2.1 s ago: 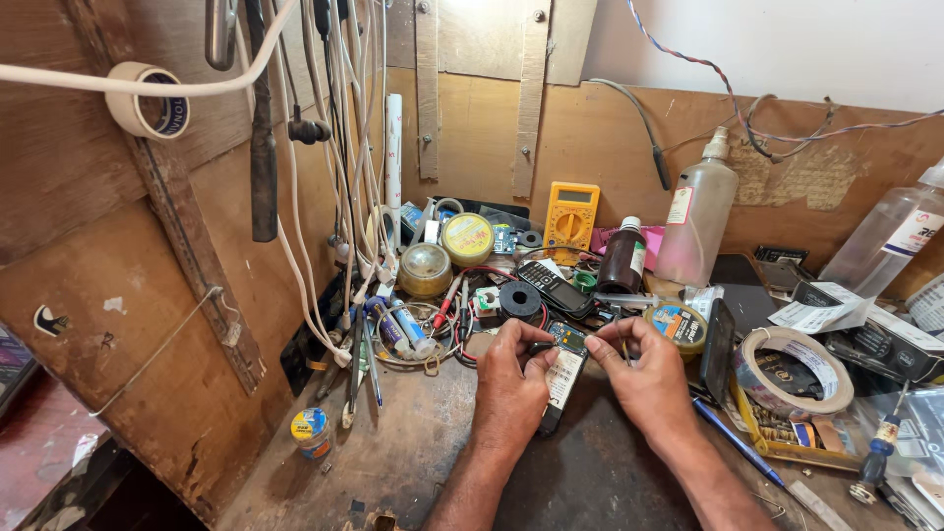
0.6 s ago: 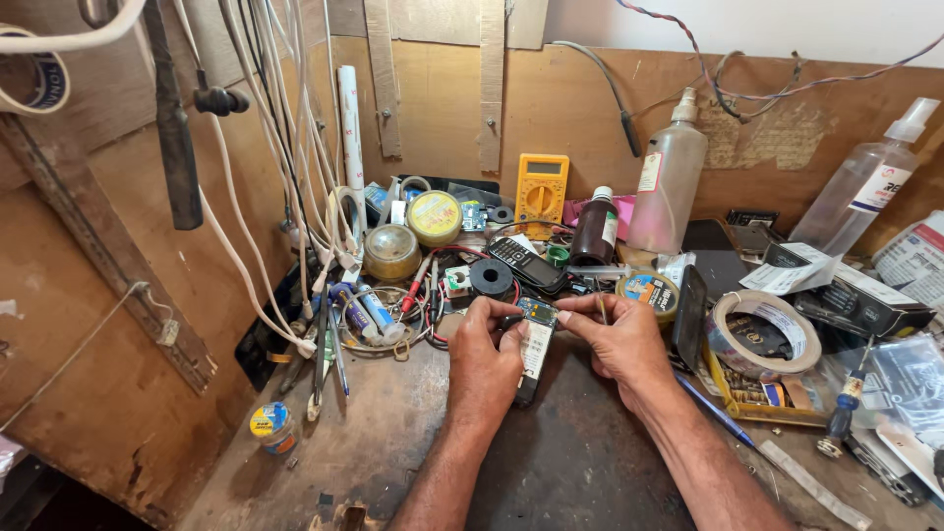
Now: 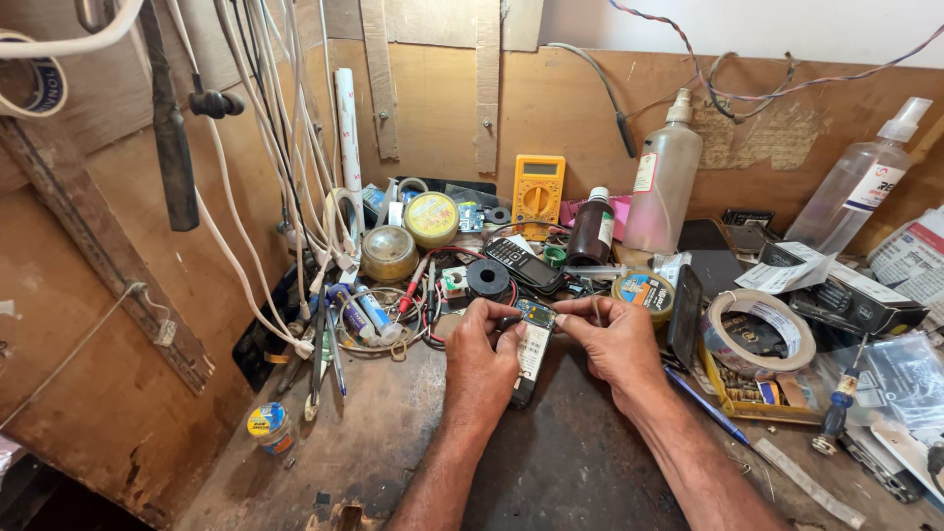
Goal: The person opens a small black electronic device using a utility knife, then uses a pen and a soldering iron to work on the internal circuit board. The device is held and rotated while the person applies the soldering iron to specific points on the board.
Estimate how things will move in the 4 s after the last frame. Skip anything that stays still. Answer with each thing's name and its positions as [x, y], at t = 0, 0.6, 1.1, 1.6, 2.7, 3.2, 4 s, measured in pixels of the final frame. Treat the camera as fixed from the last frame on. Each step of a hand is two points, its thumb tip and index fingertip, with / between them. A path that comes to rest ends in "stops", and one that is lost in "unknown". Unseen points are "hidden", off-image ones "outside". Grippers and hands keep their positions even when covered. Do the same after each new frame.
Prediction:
white and yellow utility knife: [597, 313] [599, 313] [602, 314] [607, 312] [611, 312] [610, 322] [633, 376]
right hand: [560, 318]/[556, 308] [562, 320]/[558, 310] [561, 320]/[561, 311] [567, 319]/[564, 312] [574, 317]/[569, 310] [598, 328]/[612, 292] [779, 418]/[787, 386]

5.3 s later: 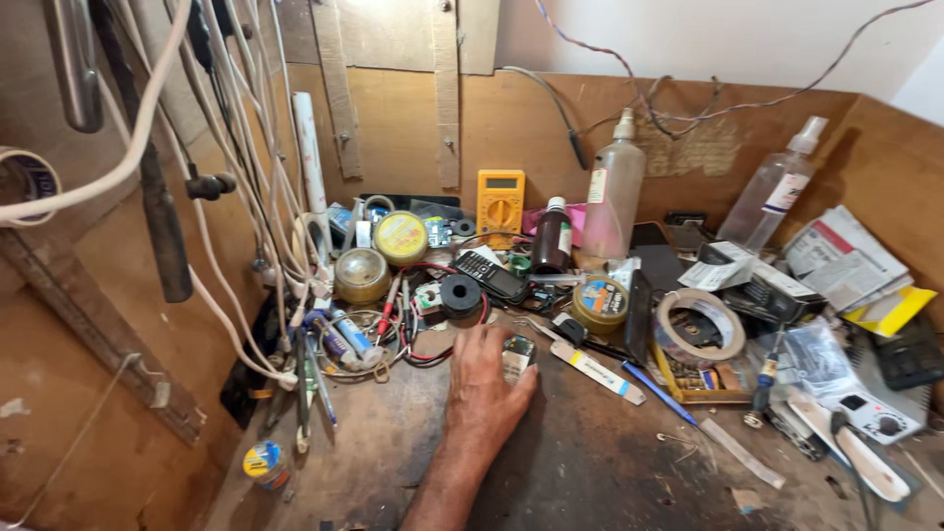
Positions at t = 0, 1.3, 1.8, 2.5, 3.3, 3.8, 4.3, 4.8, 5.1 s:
purple-handled soldering iron: hidden [591, 350] [603, 358] [599, 360] [598, 358] [606, 353] [604, 352] [609, 357] [616, 354]
left hand: [529, 368]/[510, 335] [492, 353]/[495, 337] [500, 344]/[496, 337] [497, 346]/[497, 337] [499, 344]/[497, 339] [469, 341]/[463, 342] [520, 369]/[486, 349] [533, 383]/[477, 351] [528, 385]/[480, 357]
right hand: [919, 407]/[936, 391] [556, 343]/[556, 327] [558, 351]/[560, 349] [557, 352]/[558, 349] [556, 351]/[558, 348] [562, 342]/[564, 337] [563, 339]/[565, 329] [566, 343]/[567, 335] [581, 334]/[584, 322]

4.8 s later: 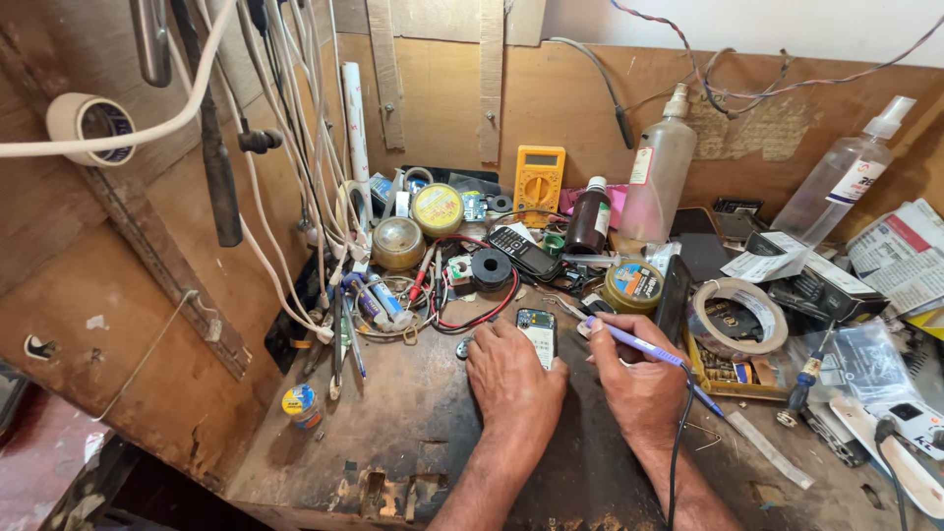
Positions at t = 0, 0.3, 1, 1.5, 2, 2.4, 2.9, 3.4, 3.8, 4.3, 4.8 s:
small black phone with open back and white label: [538, 345] [541, 340] [534, 329] [533, 340] [534, 346] [534, 346] [532, 332] [531, 322] stops
purple-handled soldering iron: [637, 342] [644, 339] [639, 346] [631, 350] [621, 359] [621, 364] [629, 369] [630, 345] [640, 363] [634, 365] [631, 363]
left hand: [559, 364]/[505, 328] [554, 365]/[508, 334] [532, 358]/[507, 315] [528, 344]/[532, 321] [537, 326]/[539, 316] [536, 327]/[538, 316] [529, 314]/[529, 300] [526, 305]/[527, 288] stops
right hand: [595, 327]/[597, 319] [611, 318]/[616, 306] [604, 324]/[608, 312] [592, 321]/[595, 300] [576, 334]/[582, 312] [575, 334]/[582, 311] [607, 340]/[618, 314] [592, 329]/[599, 308] [600, 339]/[605, 319] [593, 342]/[597, 324] [590, 342]/[593, 323]

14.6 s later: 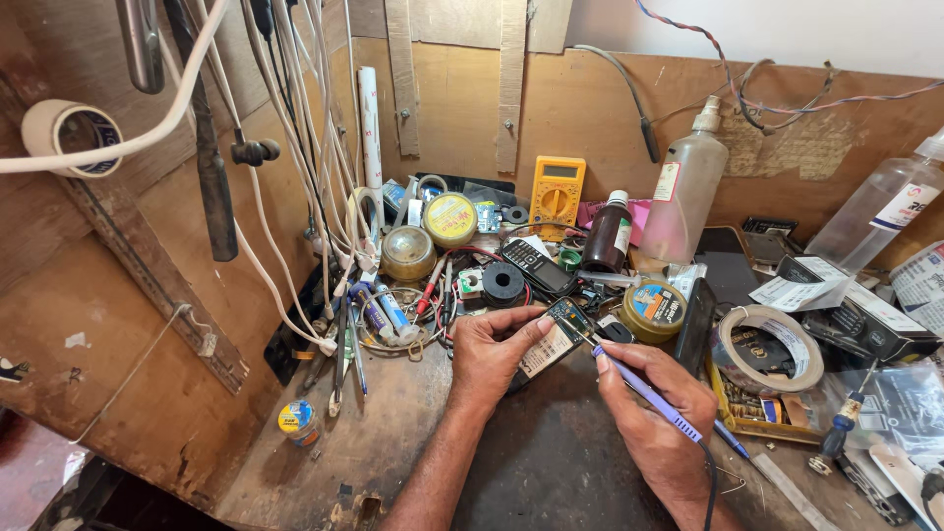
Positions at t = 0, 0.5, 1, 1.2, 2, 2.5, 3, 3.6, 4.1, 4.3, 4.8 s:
small black phone with open back and white label: [547, 345] [547, 346] [548, 345] [543, 338] [539, 341] [547, 347] [559, 367] stops
purple-handled soldering iron: [645, 391] [643, 392] [646, 392] [656, 390] [650, 387] [652, 378] [666, 377] [649, 367] [637, 375] [635, 377] [629, 380]
left hand: [548, 323]/[544, 309] [547, 324]/[543, 311] [546, 324]/[543, 310] [538, 324]/[538, 305] [529, 325]/[526, 304] [552, 368]/[526, 319] [581, 411]/[549, 370] [564, 371]/[546, 361] [534, 330]/[531, 326] [533, 334]/[532, 327] [535, 339]/[532, 330]
right hand: [602, 365]/[608, 344] [601, 367]/[607, 345] [604, 365]/[610, 346] [614, 359]/[621, 340] [612, 356]/[615, 338] [616, 349]/[619, 332] [626, 356]/[632, 330] [610, 355]/[609, 341] [591, 366]/[593, 353] [590, 368]/[591, 354] [586, 372]/[586, 356]

